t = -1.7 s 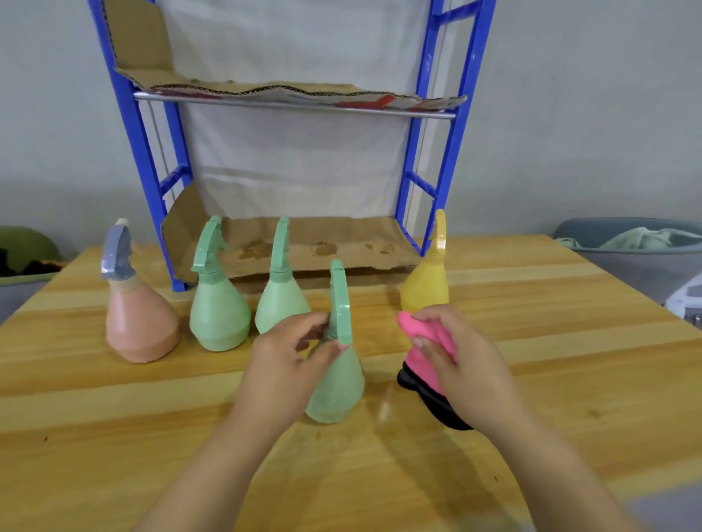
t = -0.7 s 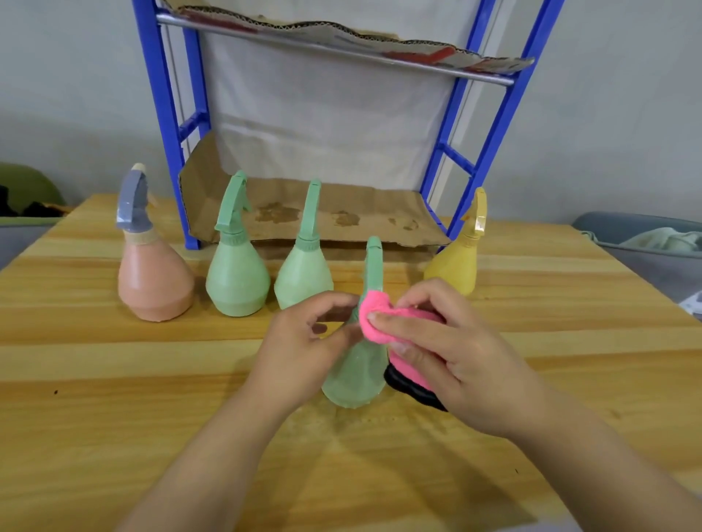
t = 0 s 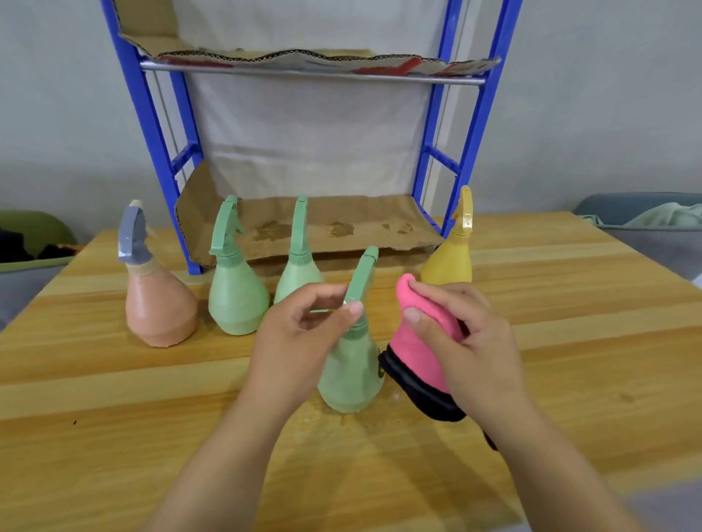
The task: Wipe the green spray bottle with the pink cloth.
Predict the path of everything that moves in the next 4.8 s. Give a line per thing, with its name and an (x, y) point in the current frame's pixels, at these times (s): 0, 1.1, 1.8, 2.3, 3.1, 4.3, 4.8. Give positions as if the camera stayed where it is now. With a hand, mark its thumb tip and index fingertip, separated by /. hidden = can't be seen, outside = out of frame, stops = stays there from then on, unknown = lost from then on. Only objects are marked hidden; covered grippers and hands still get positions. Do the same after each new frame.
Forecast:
green spray bottle with black label: (352, 358) (342, 359) (355, 358) (358, 366) (363, 362) (367, 351) (352, 355)
pink cloth with black trim: (422, 349) (379, 368) (397, 353) (414, 351) (432, 387) (437, 386) (398, 363)
left hand: (365, 304)/(364, 289) (345, 303)/(371, 301) (369, 309)/(373, 300) (375, 314)/(380, 301) (368, 305)/(381, 273) (410, 342)/(403, 289) (357, 327)/(365, 281)
right hand: (404, 311)/(403, 279) (366, 330)/(365, 319) (399, 308)/(403, 294) (409, 299)/(396, 289) (415, 336)/(405, 321) (435, 325)/(428, 313) (390, 317)/(395, 293)

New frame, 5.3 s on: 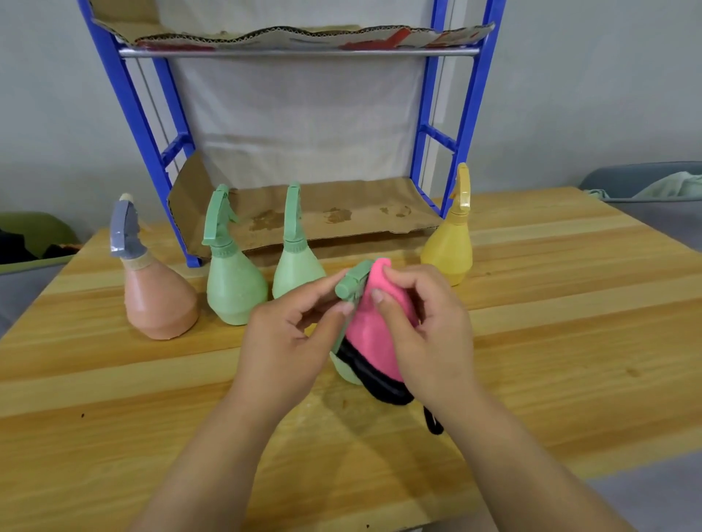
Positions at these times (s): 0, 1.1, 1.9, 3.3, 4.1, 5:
green spray bottle with black label: (341, 332) (338, 337) (332, 340) (350, 349) (331, 373) (320, 400)
pink cloth with black trim: (375, 335) (364, 365) (375, 354) (399, 354) (370, 391) (362, 427)
left hand: (350, 306)/(357, 266) (354, 296)/(355, 262) (352, 298)/(357, 291) (373, 294)/(378, 262) (368, 327)/(373, 288) (353, 336)/(365, 304)
right hand: (375, 290)/(373, 280) (365, 320)/(373, 297) (358, 295)/(354, 277) (398, 311)/(390, 282) (358, 340)/(352, 303) (342, 365)/(341, 346)

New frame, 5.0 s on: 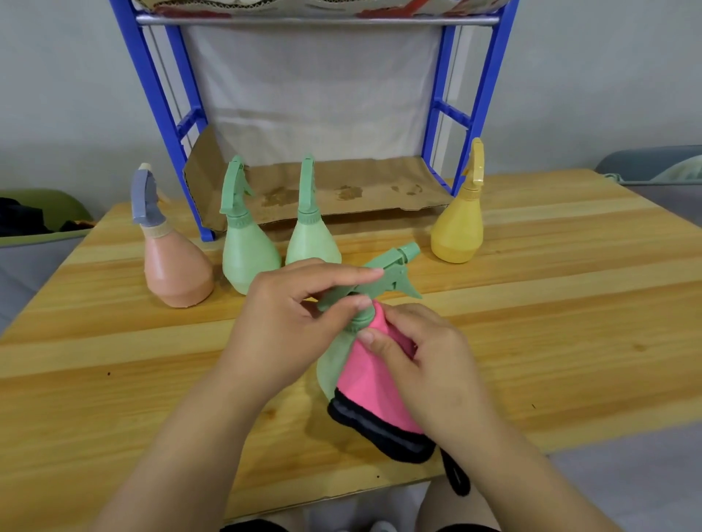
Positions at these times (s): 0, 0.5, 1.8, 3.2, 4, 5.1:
green spray bottle with black label: (338, 353) (335, 348) (315, 343) (343, 282) (361, 269) (368, 268)
pink cloth with black trim: (375, 384) (375, 380) (354, 370) (370, 311) (385, 304) (386, 306)
left hand: (368, 297)/(382, 264) (347, 292)/(373, 264) (331, 322)/(305, 235) (330, 304)/(336, 266) (350, 302)/(343, 259) (352, 283)/(343, 251)
right hand: (357, 326)/(355, 310) (366, 344)/(369, 310) (339, 327)/(338, 289) (377, 270)/(359, 223) (392, 264)/(376, 219) (401, 258)/(390, 212)

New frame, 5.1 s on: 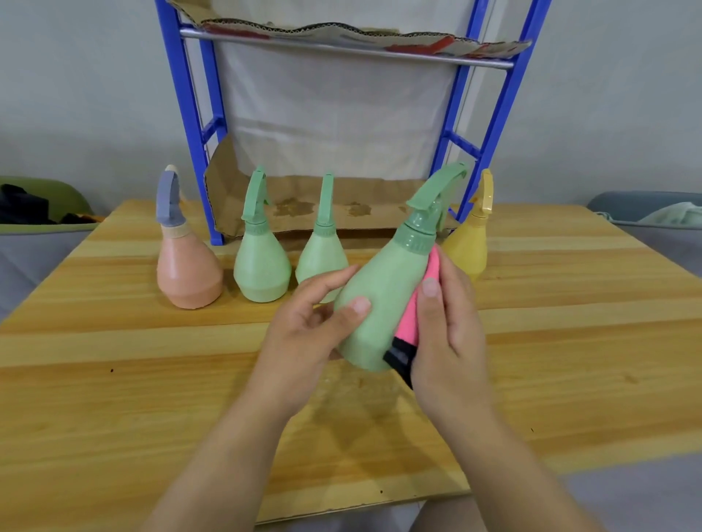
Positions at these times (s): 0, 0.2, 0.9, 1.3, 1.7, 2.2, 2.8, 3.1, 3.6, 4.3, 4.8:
green spray bottle with black label: (391, 283) (385, 285) (395, 287) (395, 289) (397, 290) (399, 287) (397, 289) (353, 246) (382, 247) (383, 243) (377, 246)
pink cloth with black trim: (409, 320) (409, 320) (432, 320) (442, 319) (425, 321) (425, 316) (440, 317) (399, 306) (428, 311) (431, 311) (423, 307)
left hand: (378, 296)/(366, 265) (372, 314)/(371, 270) (371, 303)/(382, 283) (358, 299)/(373, 281) (392, 328)/(379, 265) (371, 291)/(377, 267) (418, 340)/(407, 282) (375, 275)/(347, 246) (399, 295)/(365, 239) (405, 310)/(390, 254) (411, 299)/(390, 255)
right hand: (426, 276)/(418, 233) (421, 281)/(413, 230) (432, 265)/(419, 235) (436, 269)/(412, 251) (441, 271)/(419, 234) (438, 269)/(422, 234) (439, 270)/(415, 243) (398, 297)/(416, 244) (448, 264)/(410, 242) (444, 271)/(422, 233) (436, 263)/(413, 233)

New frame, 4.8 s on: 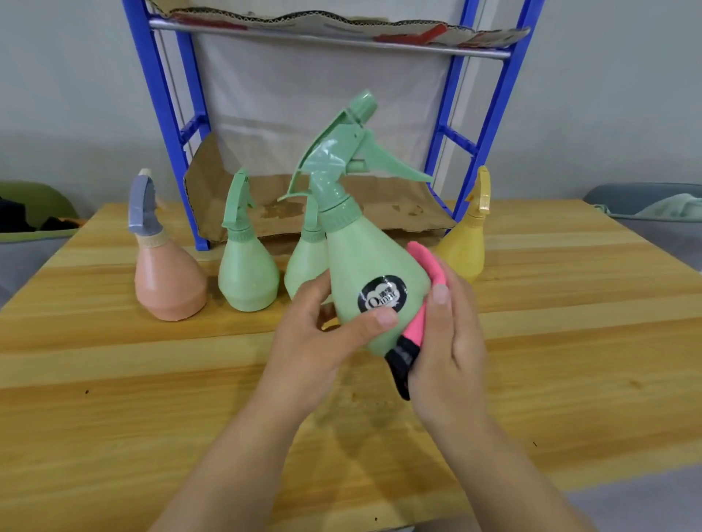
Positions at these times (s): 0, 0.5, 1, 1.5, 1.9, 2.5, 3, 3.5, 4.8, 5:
green spray bottle with black label: (365, 258) (374, 261) (374, 264) (367, 265) (355, 269) (376, 335) (377, 322) (409, 302) (411, 231) (411, 231)
pink cloth with black trim: (417, 324) (421, 325) (429, 327) (408, 374) (421, 388) (448, 370) (449, 370) (463, 360) (438, 328) (415, 325)
left hand: (403, 320)/(380, 266) (400, 319)/(390, 265) (397, 326)/(387, 273) (407, 337)/(368, 255) (402, 331)/(354, 251) (396, 373)/(369, 310) (370, 355)/(351, 296) (413, 331)/(374, 283) (391, 294)/(375, 292) (351, 288)/(337, 287)
right hand: (431, 276)/(405, 241) (441, 279)/(417, 240) (449, 286)/(426, 240) (449, 284)/(390, 289) (437, 298)/(385, 343) (455, 312)/(434, 331) (451, 324)/(435, 320) (467, 317)/(453, 322) (435, 284)/(425, 282) (416, 285)/(403, 277)

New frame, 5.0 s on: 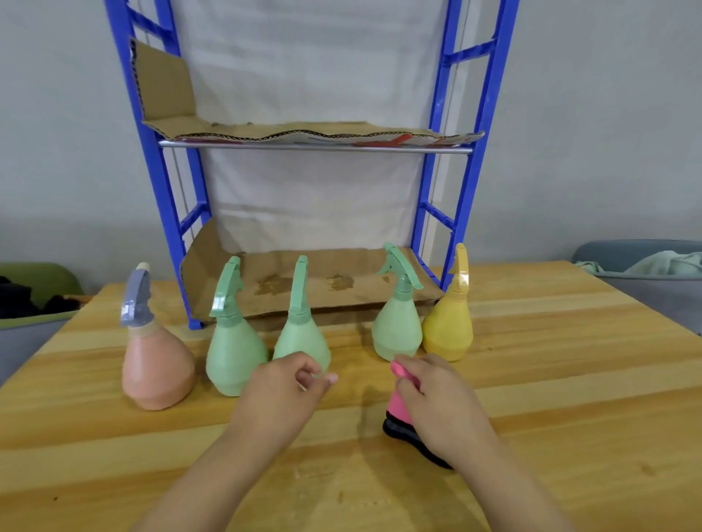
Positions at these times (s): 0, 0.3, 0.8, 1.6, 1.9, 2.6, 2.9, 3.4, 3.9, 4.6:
green spray bottle: (301, 335) (308, 344) (305, 360) (314, 439) (313, 441) (313, 441) (305, 444) (299, 439) (285, 445) (300, 446)
pink cloth with black trim: (401, 410) (383, 376) (393, 390) (349, 370) (330, 369) (351, 459) (375, 440) (332, 422) (311, 459) (338, 424)
left hand: (335, 372)/(322, 371) (313, 320)/(285, 298) (308, 324)/(304, 318) (306, 409)/(313, 394) (307, 408)/(312, 393) (295, 407)/(309, 380) (298, 370)/(297, 366) (299, 383)/(309, 358) (288, 388)/(307, 370) (317, 383)/(322, 367)
right hand: (400, 367)/(388, 358) (381, 355)/(373, 314) (380, 360)/(372, 345) (337, 335)/(326, 302) (319, 345)/(297, 327) (342, 420)/(315, 396) (361, 397)/(346, 368) (322, 375)/(323, 352) (305, 422)/(297, 396) (341, 382)/(356, 348)

